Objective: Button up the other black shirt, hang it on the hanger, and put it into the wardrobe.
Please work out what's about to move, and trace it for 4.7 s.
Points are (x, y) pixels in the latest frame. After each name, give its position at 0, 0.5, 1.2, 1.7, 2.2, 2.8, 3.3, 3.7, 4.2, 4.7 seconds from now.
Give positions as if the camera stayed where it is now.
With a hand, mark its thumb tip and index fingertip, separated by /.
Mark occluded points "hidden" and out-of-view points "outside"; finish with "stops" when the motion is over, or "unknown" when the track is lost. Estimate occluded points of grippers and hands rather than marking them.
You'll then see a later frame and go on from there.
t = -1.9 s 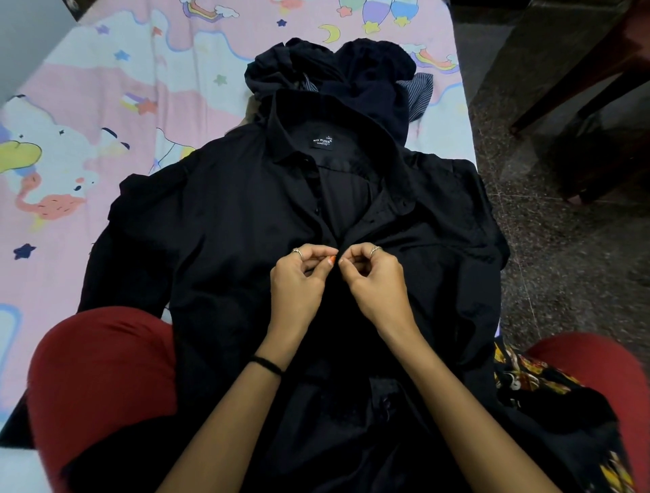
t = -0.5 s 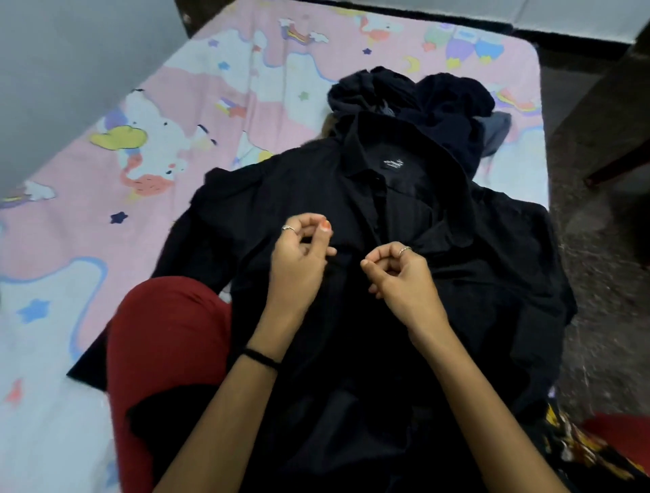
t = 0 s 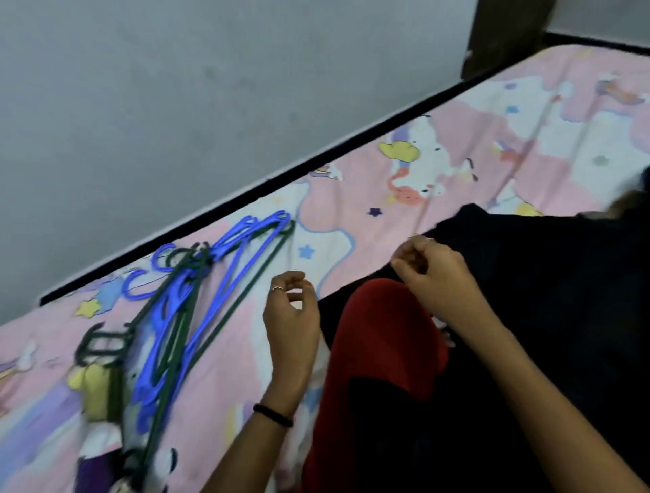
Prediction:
black button-up shirt: (579, 325) (579, 325) (579, 325) (579, 325) (579, 325) outside outside outside outside outside
blue plastic hanger: (188, 285) (184, 283) (410, 188) outside outside outside outside outside outside outside
left hand: (304, 283)/(304, 275) (230, 287)/(226, 280) (396, 210)/(398, 197) outside outside outside outside outside outside outside
right hand: (395, 261)/(393, 263) (341, 286)/(343, 290) (537, 204)/(529, 197) outside outside outside outside outside outside outside

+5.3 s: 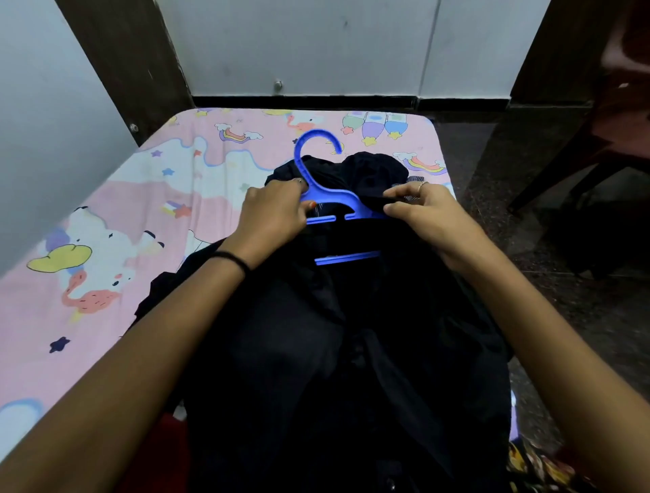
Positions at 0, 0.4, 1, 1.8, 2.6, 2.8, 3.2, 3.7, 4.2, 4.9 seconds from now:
black button-up shirt: (350, 356) (341, 364) (329, 367) (320, 371) (329, 369) (333, 355) stops
left hand: (310, 197)/(298, 201) (319, 203)/(312, 184) (317, 289)/(317, 276) (314, 295)/(315, 295) (324, 294)/(330, 288) (331, 287)/(340, 281) (335, 287)/(337, 287) (339, 291)/(339, 287) (331, 288)/(332, 280) (330, 281)/(333, 275)
right hand: (383, 206)/(380, 193) (354, 264)/(370, 236) (325, 295)/(335, 289) (339, 296)/(342, 290) (344, 287)/(343, 291) (339, 284)/(337, 285) (340, 284)/(340, 286) (340, 280)/(342, 282) (335, 287)/(338, 285) (338, 282)/(334, 285)

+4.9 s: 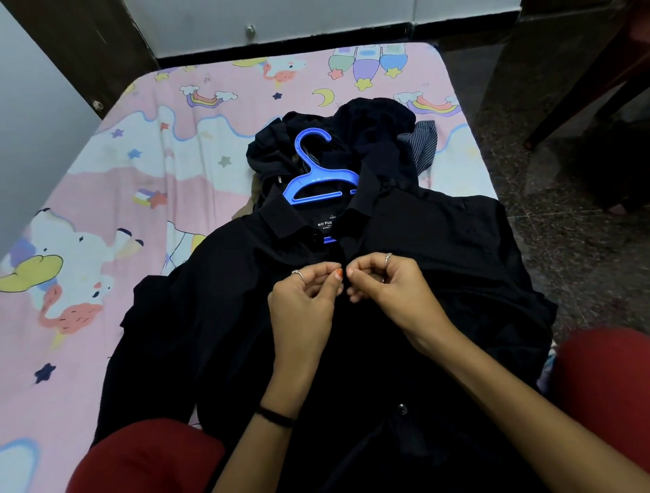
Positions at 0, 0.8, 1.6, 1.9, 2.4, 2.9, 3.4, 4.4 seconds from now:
black button-up shirt: (350, 351) (359, 352) (350, 342) (357, 335) stops
left hand: (338, 272)/(340, 264) (338, 267)/(328, 262) (311, 233)/(310, 231) (325, 221)/(317, 218) (325, 217)/(324, 223) (326, 210)/(330, 216) (331, 220)/(334, 222) (327, 222)/(327, 215)
right hand: (348, 271)/(343, 276) (347, 268)/(353, 267) (337, 234)/(327, 225) (354, 231)/(343, 229) (346, 225)/(338, 218) (339, 221)/(335, 215) (341, 218)/(340, 216) (330, 217)/(330, 209)

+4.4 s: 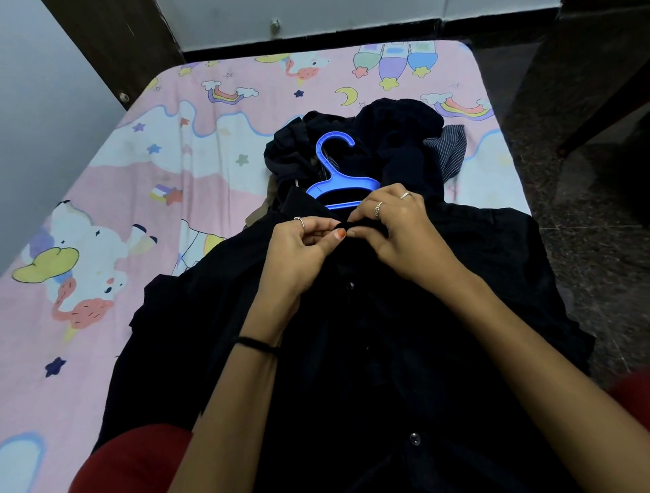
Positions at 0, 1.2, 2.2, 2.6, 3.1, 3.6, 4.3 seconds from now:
black button-up shirt: (366, 356) (367, 357) (355, 338) (363, 408) hidden hidden hidden
blue plastic hanger: (340, 182) (340, 182) (319, 140) (375, 15) hidden hidden hidden
left hand: (343, 232)/(344, 226) (335, 234)/(348, 239) (223, 219)/(206, 223) (174, 174)/(164, 186) unknown
right hand: (347, 228)/(348, 219) (339, 244)/(349, 218) (328, 145)/(346, 139) (394, 27)/outside unknown

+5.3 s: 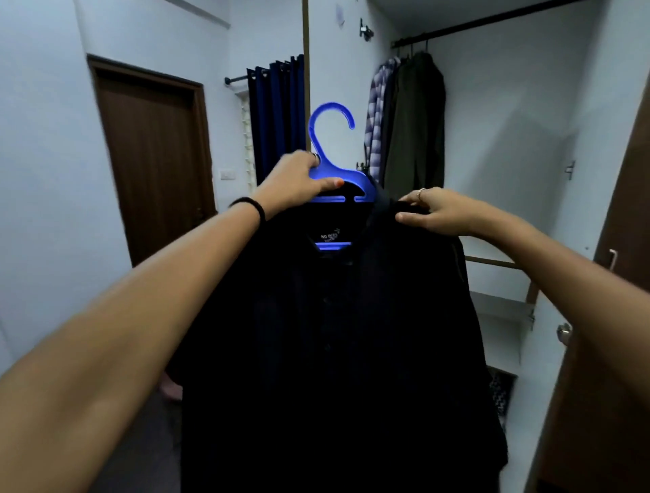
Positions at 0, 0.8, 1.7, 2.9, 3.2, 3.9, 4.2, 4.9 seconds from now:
black button-up shirt: (330, 371) (338, 338) (374, 259) (416, 157) (421, 143) (408, 141) (407, 141) (426, 139)
blue plastic hanger: (330, 173) (327, 152) (398, 169) (436, 81) (432, 71) (437, 59) (431, 63) hidden
left hand: (343, 180)/(308, 179) (330, 157)/(309, 162) (399, 172)/(391, 170) (414, 101)/(406, 103) (419, 78)/(409, 77) (417, 66)/(412, 57) (413, 66)/(406, 58) (416, 126)/(416, 114)
right hand: (396, 215)/(399, 208) (402, 189)/(410, 175) (392, 194)/(407, 178) (451, 85)/(456, 78) (452, 74)/(460, 67) (481, 114)/(485, 114) (467, 123)/(470, 122) (416, 152)/(416, 150)

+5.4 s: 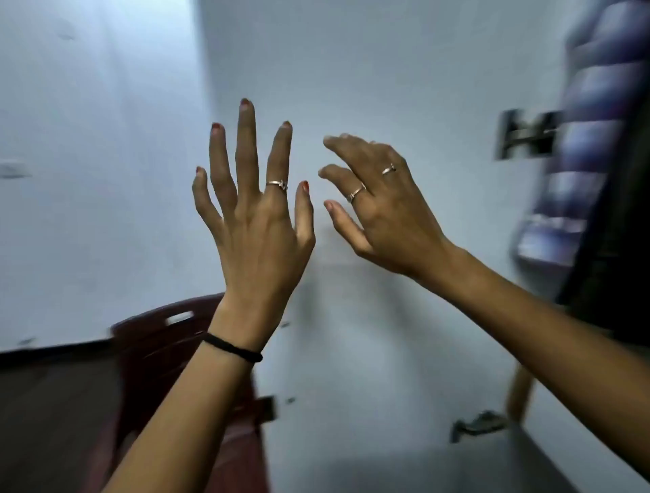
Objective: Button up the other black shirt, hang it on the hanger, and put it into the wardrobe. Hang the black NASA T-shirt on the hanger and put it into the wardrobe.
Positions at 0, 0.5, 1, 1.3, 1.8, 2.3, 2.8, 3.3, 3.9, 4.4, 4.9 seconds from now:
left hand: (296, 188)/(279, 132) outside unknown
right hand: (332, 198)/(332, 172) outside unknown

